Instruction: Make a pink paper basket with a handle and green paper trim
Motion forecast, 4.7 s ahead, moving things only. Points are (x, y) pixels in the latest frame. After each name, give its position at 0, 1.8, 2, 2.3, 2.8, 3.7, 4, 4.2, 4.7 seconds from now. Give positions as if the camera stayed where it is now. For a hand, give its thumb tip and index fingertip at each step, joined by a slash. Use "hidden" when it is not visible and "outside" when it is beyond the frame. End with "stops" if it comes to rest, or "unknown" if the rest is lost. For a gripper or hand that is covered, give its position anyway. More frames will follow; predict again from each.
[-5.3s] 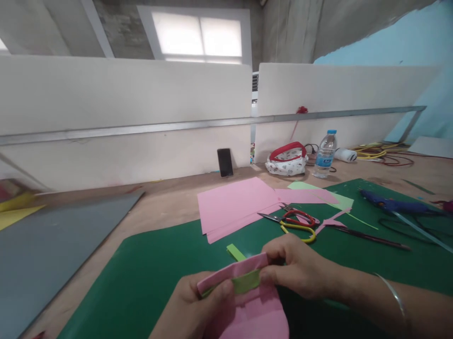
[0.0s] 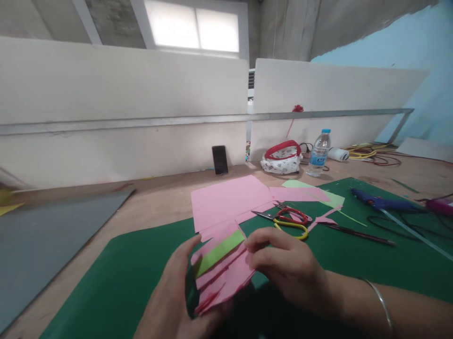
pink paper basket with green trim: (222, 268) (235, 297) (237, 290) (223, 270) (235, 261) (221, 251) (166, 225) (156, 233) (152, 236)
right hand: (256, 264)/(248, 273) (248, 276)/(243, 248) (248, 285)/(243, 249) (244, 281)/(245, 281) (256, 269)/(251, 261) (260, 250)/(247, 228) (258, 257)/(250, 258) (258, 270)/(260, 280) (251, 275)/(273, 284)

